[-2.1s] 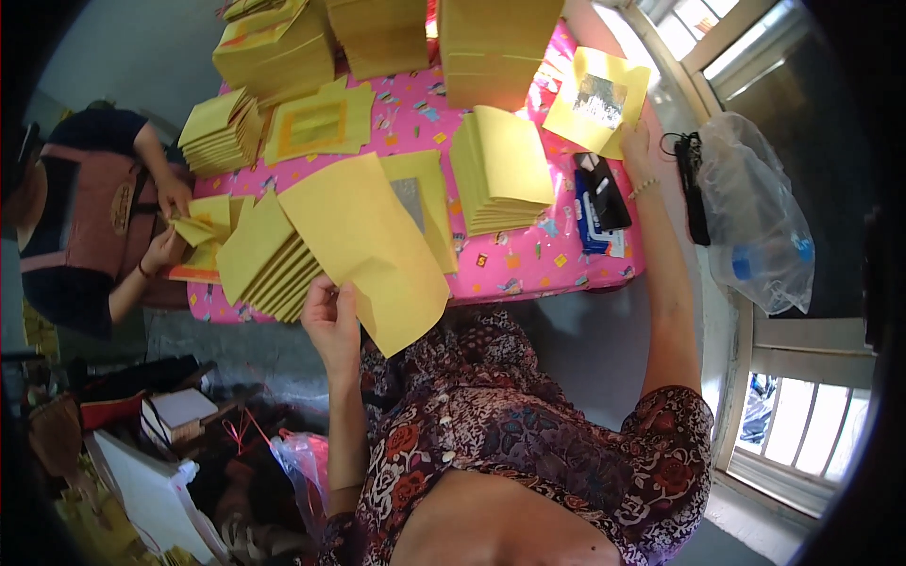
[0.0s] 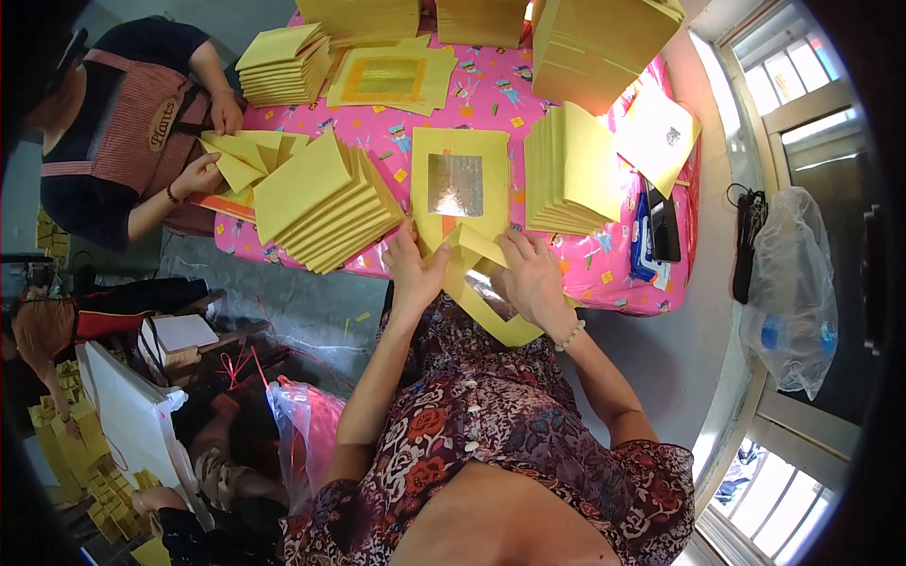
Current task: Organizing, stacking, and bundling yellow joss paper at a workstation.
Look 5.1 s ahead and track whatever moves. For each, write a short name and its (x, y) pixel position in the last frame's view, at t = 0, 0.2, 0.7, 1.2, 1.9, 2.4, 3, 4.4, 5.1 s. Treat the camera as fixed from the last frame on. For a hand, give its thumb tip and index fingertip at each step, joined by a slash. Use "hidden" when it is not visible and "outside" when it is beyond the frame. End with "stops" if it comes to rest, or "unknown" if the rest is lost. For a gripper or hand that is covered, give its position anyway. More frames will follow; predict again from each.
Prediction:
sheaf of yellow joss paper with silver foil: (459, 185) (459, 185) (463, 184) (427, 155) (351, 182) (454, 228) (470, 237) (469, 209) (461, 217)
single yellow joss sheet with silver foil: (490, 290) (489, 290) (489, 290) (493, 270) (508, 259) (533, 247) hidden hidden hidden
left hand: (445, 249)/(406, 217) (436, 239)/(401, 216) (442, 215)/(423, 197) (382, 202)/(381, 177) (326, 245)/(319, 223) (420, 261)/(420, 236) (436, 260)/(439, 238) (441, 228)/(427, 200) (430, 238)/(422, 217)
right hand: (506, 273)/(506, 238) (505, 273)/(504, 238) (504, 274)/(506, 240) (525, 259)/(514, 242) (534, 236)/(523, 214) (519, 216)/(497, 208) (509, 214)/(491, 214) (521, 214)/(522, 191) (524, 203)/(555, 153)

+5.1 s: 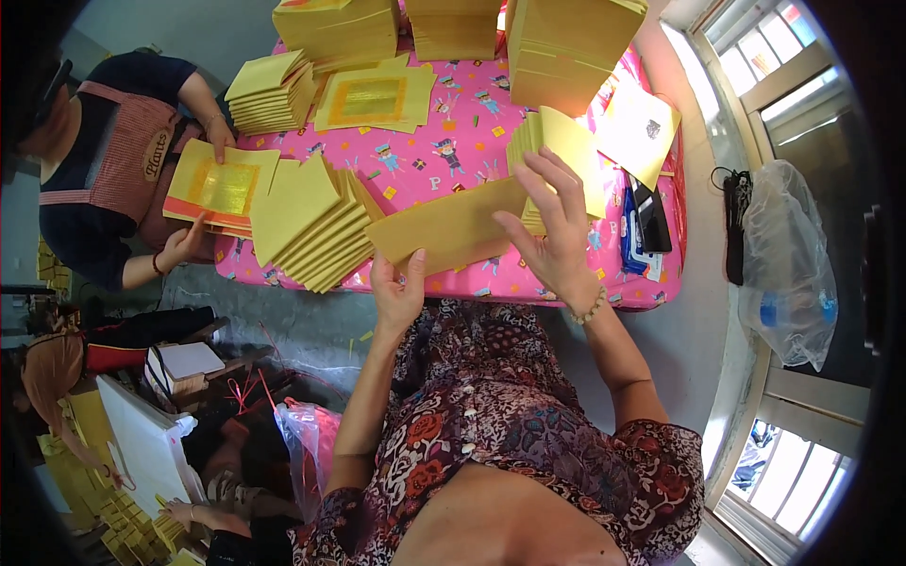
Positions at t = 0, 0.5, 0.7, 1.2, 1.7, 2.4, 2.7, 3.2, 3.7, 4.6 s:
sheaf of yellow joss paper with silver foil: (450, 229) (432, 214) (435, 205) (419, 199) (434, 211) stops
left hand: (420, 252)/(411, 231) (402, 236)/(386, 212) (417, 225)/(379, 199) (465, 251)/(443, 230) (456, 242)/(451, 246) (451, 238)/(448, 239) (448, 238)/(448, 241) (454, 238)/(452, 240) stops
right hand: (505, 209)/(528, 157) (509, 236)/(501, 199) (496, 244)/(498, 206) (463, 281)/(471, 212) (461, 284)/(478, 213) (459, 281)/(479, 212) (462, 280)/(477, 211) (461, 277)/(480, 210) (462, 279)/(479, 212) (470, 272)/(474, 218)

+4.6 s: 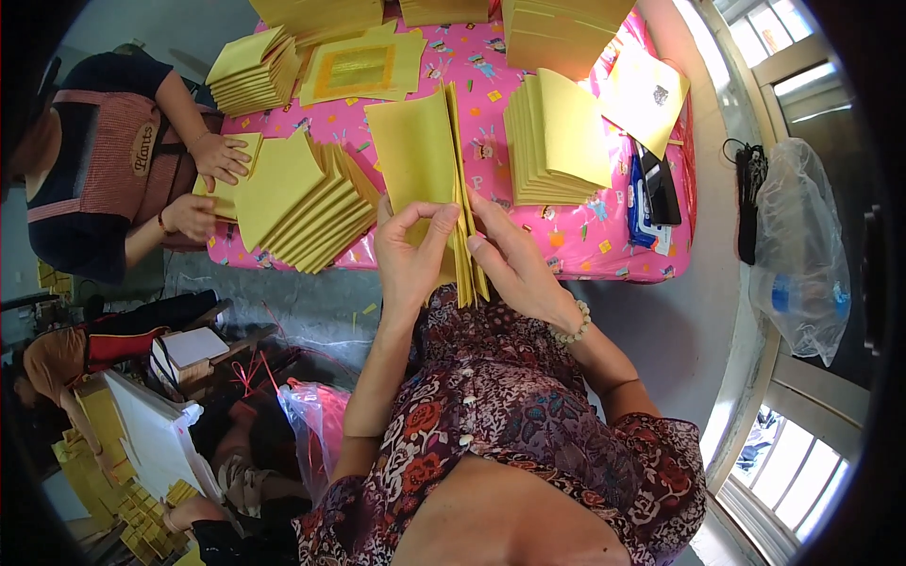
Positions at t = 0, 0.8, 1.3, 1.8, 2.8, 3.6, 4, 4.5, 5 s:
sheaf of yellow joss paper with silver foil: (428, 184) (429, 184) (427, 180) (439, 205) (446, 211) (448, 217) (448, 220) (446, 221) (450, 214)
yellow joss sheet with patchy foil: hidden hidden hidden (483, 193) (490, 192) (654, 73) (637, 102) (634, 93) (643, 91)
left hand: (455, 212)/(447, 214) (456, 208)/(448, 214) (462, 211)/(453, 216) (430, 218)/(431, 225) (405, 210)/(393, 188) (416, 231)/(384, 194) (415, 235)/(383, 198) (413, 237)/(381, 201) (420, 234)/(394, 198)
right hand: (466, 248)/(470, 189) (466, 250)/(471, 190) (463, 251)/(469, 189) (509, 217)/(512, 175) (505, 215)/(510, 199) (698, 91)/(696, 77) (662, 123)/(657, 112) (663, 100)/(663, 84) (658, 111)/(665, 93)

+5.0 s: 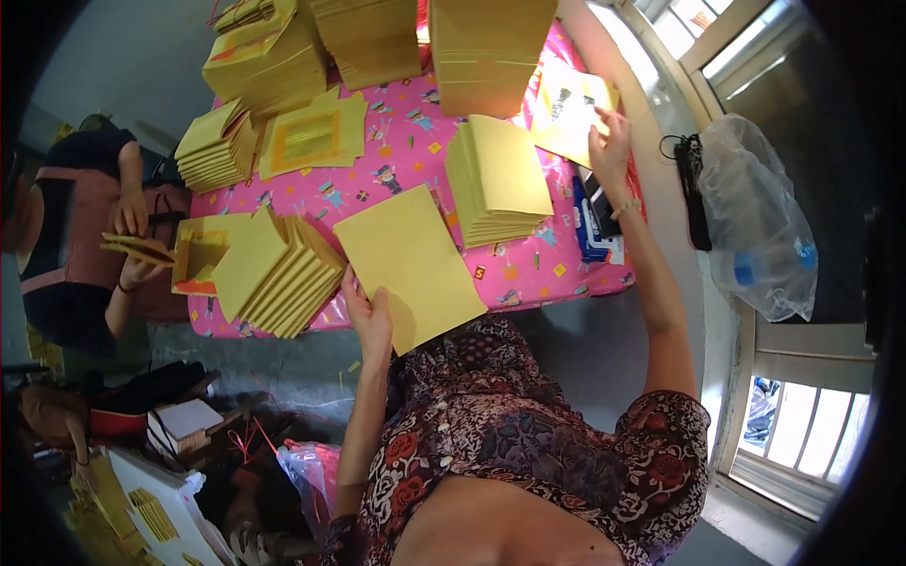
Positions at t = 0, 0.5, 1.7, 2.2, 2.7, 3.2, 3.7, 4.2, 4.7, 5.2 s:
sheaf of yellow joss paper with silver foil: (409, 266) (390, 253) (398, 249) (398, 250) (393, 245) (414, 298) (407, 278) stops
left hand: (384, 289)/(356, 259) (363, 289)/(340, 262) (358, 272)/(342, 252) (358, 273)/(345, 253) (351, 272)/(348, 250) (387, 329)/(378, 307) (384, 313)/(359, 292) (382, 304)/(357, 282) (383, 304)/(371, 287) (387, 301)/(381, 286)
right hand: (591, 128)/(595, 109) (453, 258)/(473, 207) (440, 248)/(443, 226) (442, 247)/(444, 226) (444, 242)/(440, 225) (465, 297)/(452, 292) (453, 292)/(466, 285) (451, 284)/(462, 271) stops

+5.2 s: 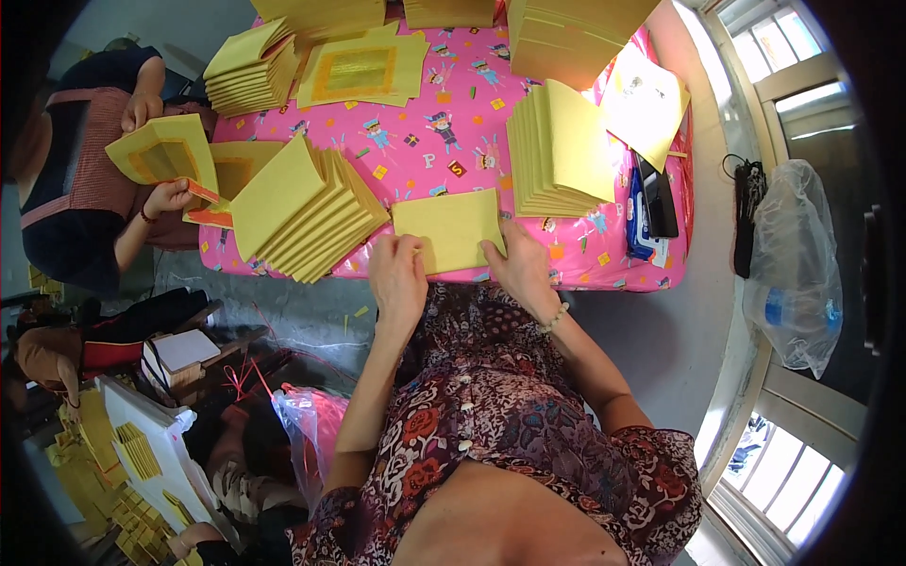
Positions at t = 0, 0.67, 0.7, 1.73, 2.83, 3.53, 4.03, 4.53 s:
sheaf of yellow joss paper with silver foil: (447, 232) (446, 219) (447, 221) (447, 223) (447, 224) (466, 246) (582, 124) (548, 136)
left hand: (418, 254)/(415, 238) (450, 258)/(431, 242) (450, 259)/(431, 243) (443, 260)/(423, 238) (408, 262)/(392, 246) (416, 236)/(386, 182) (480, 125)/(475, 113) (533, 141)/(480, 123)
right hand: (487, 245)/(501, 232) (471, 254)/(478, 245) (470, 256)/(476, 248) (468, 256)/(474, 251) (451, 266)/(452, 247) (497, 232)/(514, 180) (607, 124)/(607, 111) (570, 142)/(597, 128)

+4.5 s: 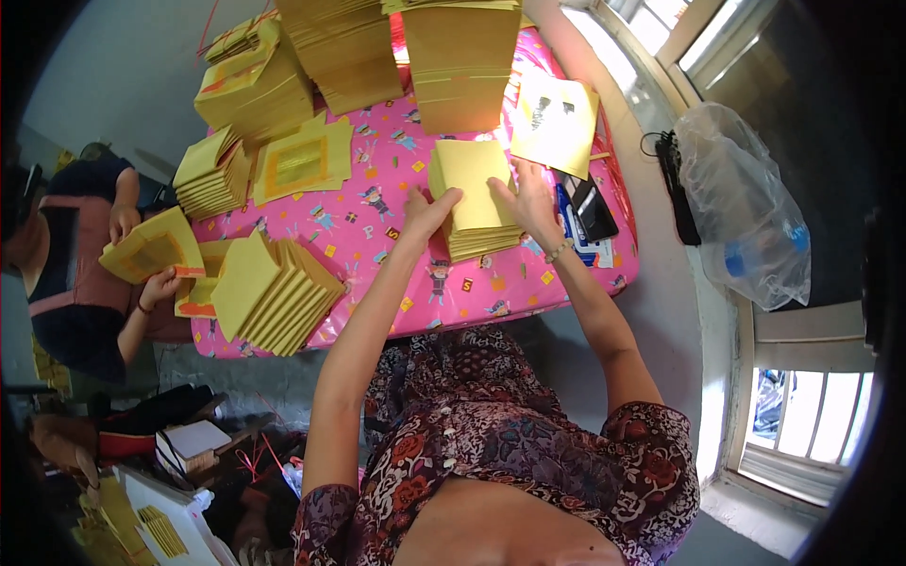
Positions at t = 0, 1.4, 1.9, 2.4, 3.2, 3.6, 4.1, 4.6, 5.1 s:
stack of folded yellow joss paper: (474, 200) (408, 240) (411, 242) (410, 248) (406, 243) (409, 238) stops
left hand: (460, 190)/(415, 186) (387, 244)/(366, 226) (389, 243)/(368, 218) (389, 245)/(368, 217) (386, 247)/(362, 217) (391, 236)/(356, 211) (391, 232)/(352, 213) (394, 233)/(348, 214) (379, 233)/(343, 206)
right hand: (494, 180)/(516, 159) (423, 222)/(431, 194) (374, 186)/(388, 193) (364, 197)/(377, 207) (427, 213)/(431, 191) (590, 133)/(593, 127) (603, 144)/(609, 146) (600, 139)/(605, 144) (626, 121)/(616, 135)

